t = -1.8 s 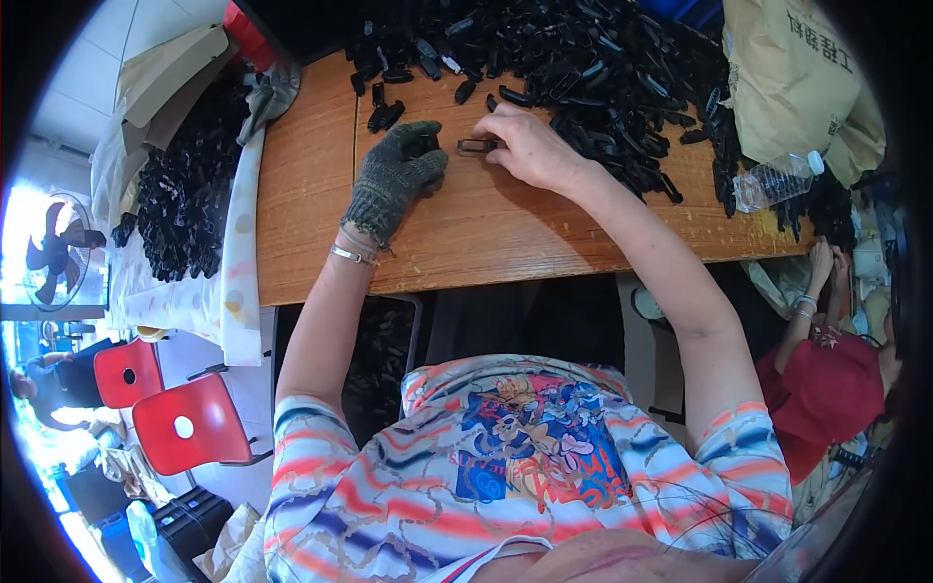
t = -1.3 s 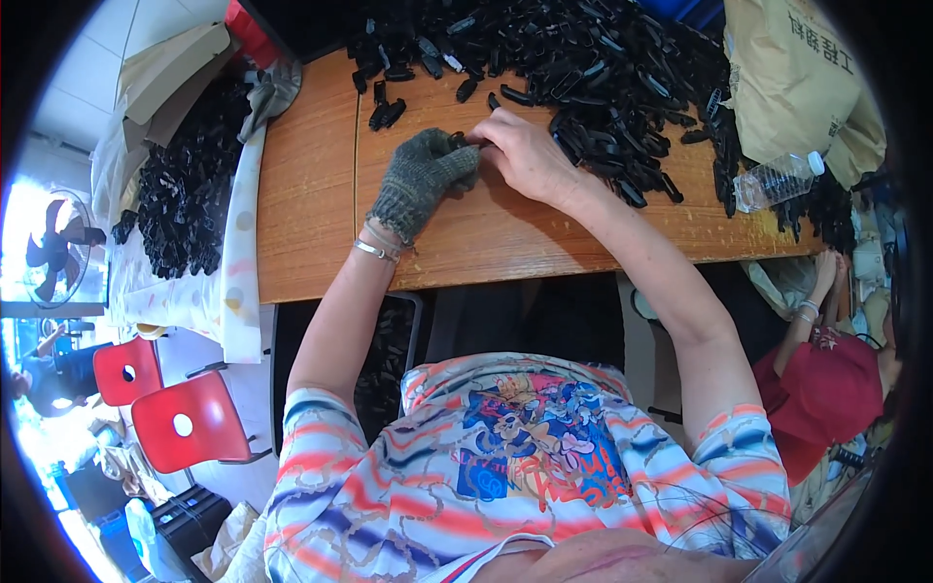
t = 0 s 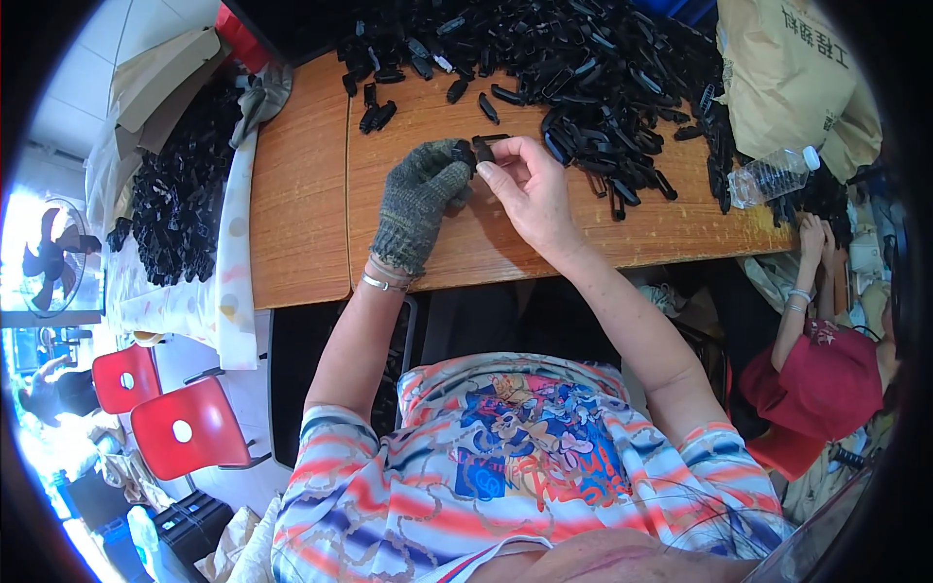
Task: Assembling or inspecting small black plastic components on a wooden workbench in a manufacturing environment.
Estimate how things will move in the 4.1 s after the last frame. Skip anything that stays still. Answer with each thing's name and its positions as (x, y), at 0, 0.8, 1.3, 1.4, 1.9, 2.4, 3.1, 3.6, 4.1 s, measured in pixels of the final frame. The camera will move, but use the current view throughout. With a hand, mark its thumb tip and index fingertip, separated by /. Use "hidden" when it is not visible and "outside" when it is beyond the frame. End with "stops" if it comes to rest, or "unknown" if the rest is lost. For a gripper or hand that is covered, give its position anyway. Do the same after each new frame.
black plastic clip body: (462, 153) (475, 168) (414, 225) hidden hidden hidden hidden hidden hidden
black plastic loop frame: (493, 138) (493, 138) (493, 138) (493, 138) (492, 159) (490, 179) (485, 186) (484, 181) (480, 149)
black plastic loop frame: (483, 152) (484, 174) hidden hidden hidden hidden hidden hidden hidden
black plastic clip body: (369, 118) (369, 118) (369, 118) (369, 118) hidden hidden (417, 133) (417, 136) (463, 151)
left hand: (464, 164)/(466, 152) (467, 175)/(467, 155) (391, 201)/(414, 214) (375, 237)/(388, 256) (382, 126)/(378, 110) (372, 109)/(367, 108) (420, 132)/(408, 126) (416, 143)/(409, 133) (453, 155)/(458, 139)
right hand: (481, 167)/(488, 152) (475, 187)/(481, 162) (394, 246)/(406, 210) (378, 287)/(393, 251) (490, 143)/(485, 135) (482, 183)/(494, 170) (499, 196)/(500, 184) (491, 189)/(495, 176) (477, 169)/(484, 149)

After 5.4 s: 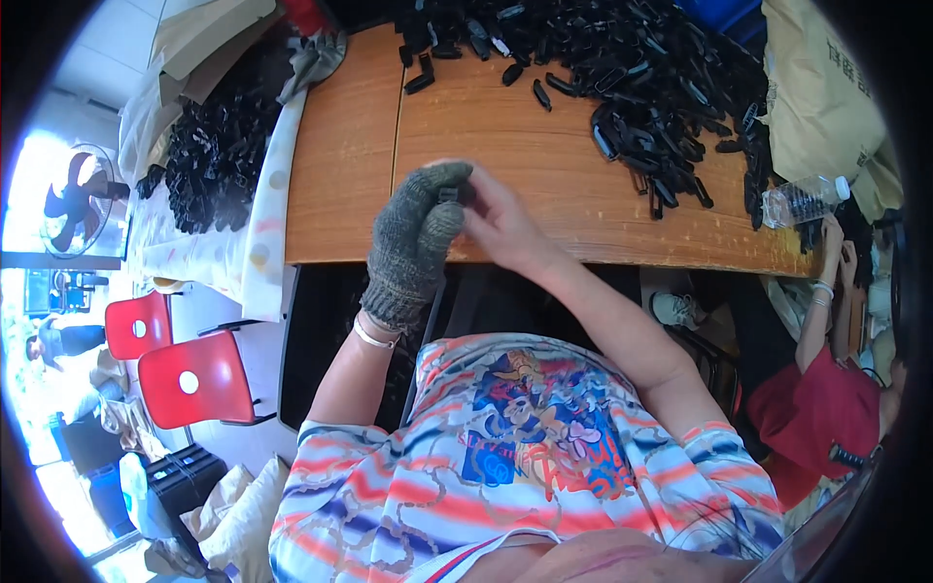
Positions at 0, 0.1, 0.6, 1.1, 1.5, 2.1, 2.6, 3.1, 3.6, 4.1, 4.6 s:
black plastic clip body: (418, 83) (418, 83) (418, 83) (418, 83) (418, 73) (444, 93) (473, 118) (484, 127) (491, 154) (379, 194) (289, 237)
black plastic loop frame: (542, 95) (542, 95) (542, 95) (542, 95) (530, 110) (514, 131) (500, 115) (499, 127) (499, 152) hidden hidden
black plastic loop frame: (561, 85) (561, 85) (561, 85) (561, 85) (561, 85) (561, 85) (561, 85) (561, 85) (561, 85) (561, 85) (547, 104)
left hand: (460, 198)/(462, 175) (464, 203)/(464, 176) (493, 264)/(488, 230) (362, 256)/(360, 241) (421, 81)/(411, 70) (435, 114)/(428, 108) (469, 122)/(470, 108) (481, 139)/(478, 116) (483, 158)/(490, 146) (400, 244)/(403, 247) (504, 72)/(496, 59)
right hand: (442, 212)/(432, 164) (447, 211)/(430, 165) (450, 254)/(426, 192) (530, 134)/(520, 123) (539, 96)/(538, 95) (522, 139)/(525, 132) (496, 131)/(500, 114) (491, 141)/(493, 121) (487, 175)/(503, 134) (421, 246)/(423, 201) (547, 80)/(547, 72)

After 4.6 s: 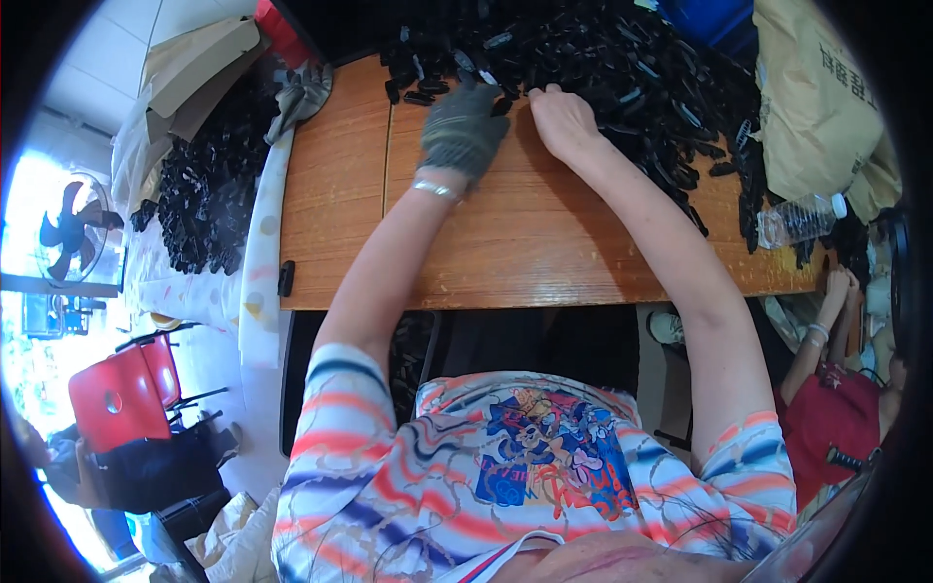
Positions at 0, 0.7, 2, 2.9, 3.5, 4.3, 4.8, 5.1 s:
black plastic clip body: (501, 105) (477, 124) (491, 186) hidden hidden hidden hidden hidden
black plastic loop frame: (539, 137) (523, 163) (497, 182) hidden hidden hidden hidden hidden
heap of black plastic clips: hidden hidden hidden hidden (450, 44) (486, 59) (469, 100) (462, 155)
left hand: (498, 104)/(489, 89) (476, 129)/(469, 118) (483, 191)/(487, 175) (305, 280)/(292, 286) (356, 191)/(340, 168) (433, 71)/(423, 53) (438, 75)/(426, 49) (429, 109)/(432, 88)
right hand: (541, 109)/(540, 100) (529, 164)/(537, 152) (491, 205)/(498, 176) (443, 252)/(437, 231) (462, 259)/(454, 250) (507, 45)/(509, 39) (466, 63)/(482, 56) (458, 119)/(463, 99)

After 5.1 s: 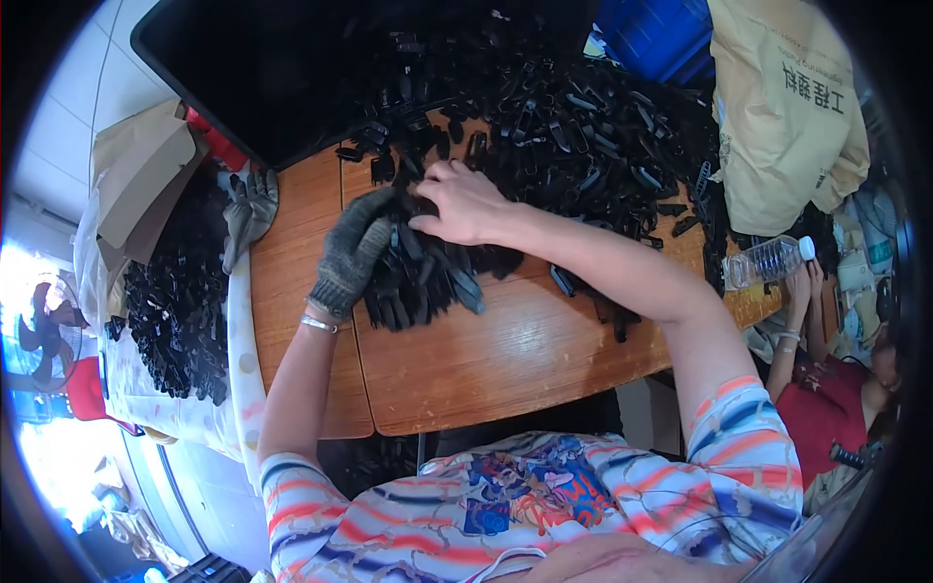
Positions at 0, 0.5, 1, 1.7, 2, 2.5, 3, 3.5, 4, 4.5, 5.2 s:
heap of black plastic clips: (426, 255) (439, 246) (431, 255) (447, 239) (448, 242) (450, 254) (434, 251) (439, 218) (420, 240) (432, 276) (423, 281)
left hand: (388, 221)/(386, 191) (415, 154)/(401, 131) (287, 110)/(262, 104) (368, 107)/(347, 89) (386, 131)/(375, 107) (328, 91)/(314, 81) (335, 66)/(317, 61) (373, 56)/(388, 56) (370, 88)/(382, 79) (410, 202)/(402, 159) (478, 391)/(442, 334)
right hand: (417, 220)/(419, 193) (447, 154)/(456, 135) (511, 23)/(539, 15) (458, 72)/(484, 81) (444, 110)/(470, 117) (531, 30)/(551, 23) (460, 32)/(493, 23) (420, 47)/(435, 56) (405, 78)/(404, 80) (422, 189)/(410, 138) (482, 374)/(460, 341)

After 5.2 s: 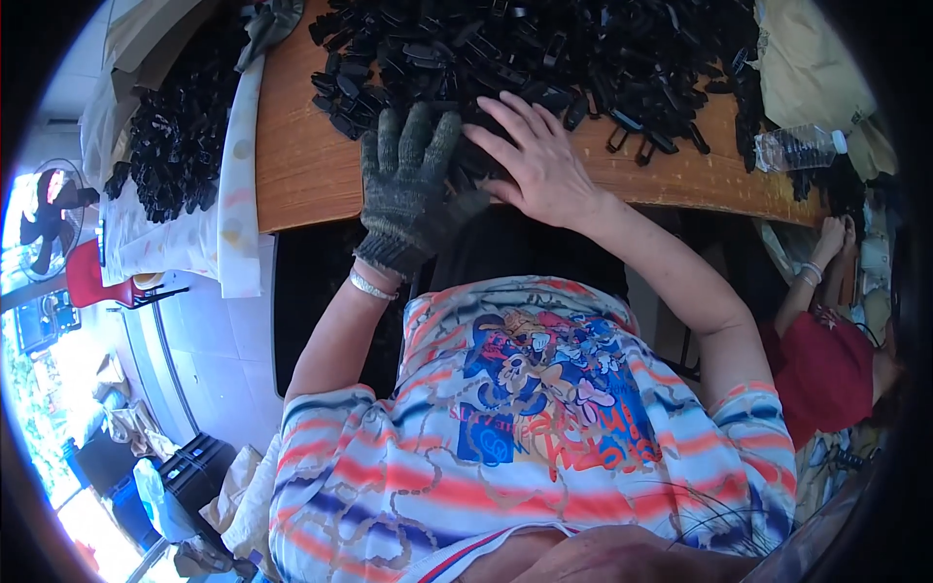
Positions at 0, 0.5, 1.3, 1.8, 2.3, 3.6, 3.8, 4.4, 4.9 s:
heap of black plastic clips: (437, 73) (443, 35) stops
black plastic clip body: hidden hidden (532, 136) (519, 135) (528, 160) (519, 139) (515, 139) (520, 144) hidden
black plastic loop frame: (618, 138) (618, 138) (585, 136) (599, 129) (559, 159) (537, 137) (539, 135) (533, 148) hidden
left hand: (484, 192)/(451, 114) (451, 107)/(432, 51) (519, 148)/(514, 131) (518, 152)/(513, 122) (517, 145)/(519, 130) (511, 152)/(519, 133) (503, 143)/(511, 125) (517, 156)/(518, 129) (464, 180)/(482, 193)
right hand: (490, 178)/(470, 128) (478, 115)/(473, 73) (583, 143)/(578, 121) (586, 138)/(595, 120) (572, 160)/(565, 145) (529, 158)/(524, 144) (533, 153)/(536, 130) (521, 171)/(530, 145) (458, 221)/(474, 182)

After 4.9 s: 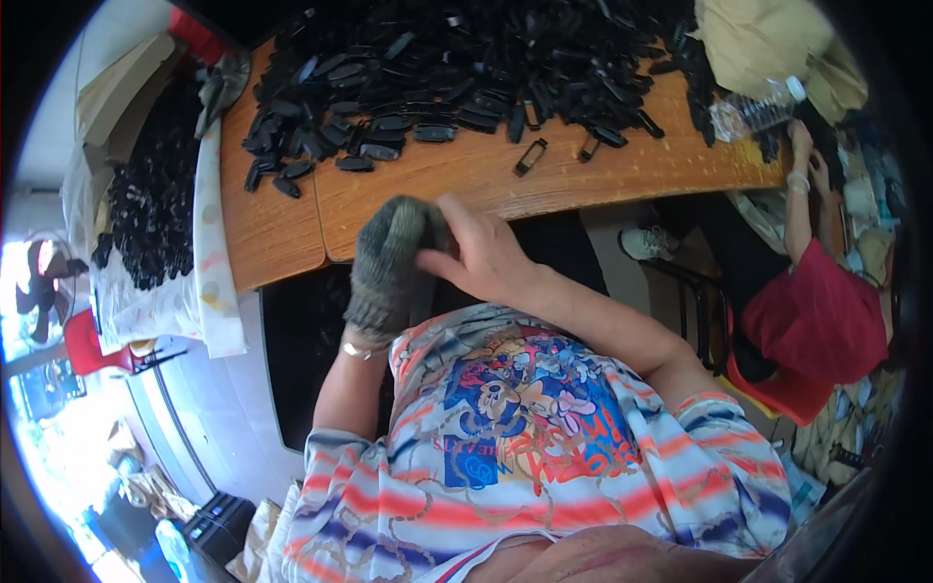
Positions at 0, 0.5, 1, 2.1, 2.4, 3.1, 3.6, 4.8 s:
black plastic loop frame: (531, 156) (516, 167) (504, 177) (425, 188) hidden hidden hidden hidden
black plastic clip body: hidden (354, 159) (360, 171) (422, 186) hidden hidden hidden hidden
black plastic loop frame: (589, 147) (589, 147) (589, 147) (589, 147) (589, 147) (598, 144) (566, 141) (461, 163)
black plastic clip body: hidden hidden hidden hidden (362, 135) (362, 135) (363, 132) (443, 171)
left hand: (416, 214)/(437, 223) (356, 180)/(353, 160) (365, 173)/(344, 176) (423, 199)/(416, 168) (428, 212)/(433, 202) (346, 195)/(339, 174) (396, 167)/(371, 166) (434, 181)/(428, 156)
right hand: (421, 254)/(431, 213) (542, 160)/(526, 151) (496, 182)/(501, 162) (436, 202)/(438, 179) (432, 235)/(442, 199) (579, 149)/(597, 141) (558, 174)/(577, 173) (463, 182)/(465, 159)

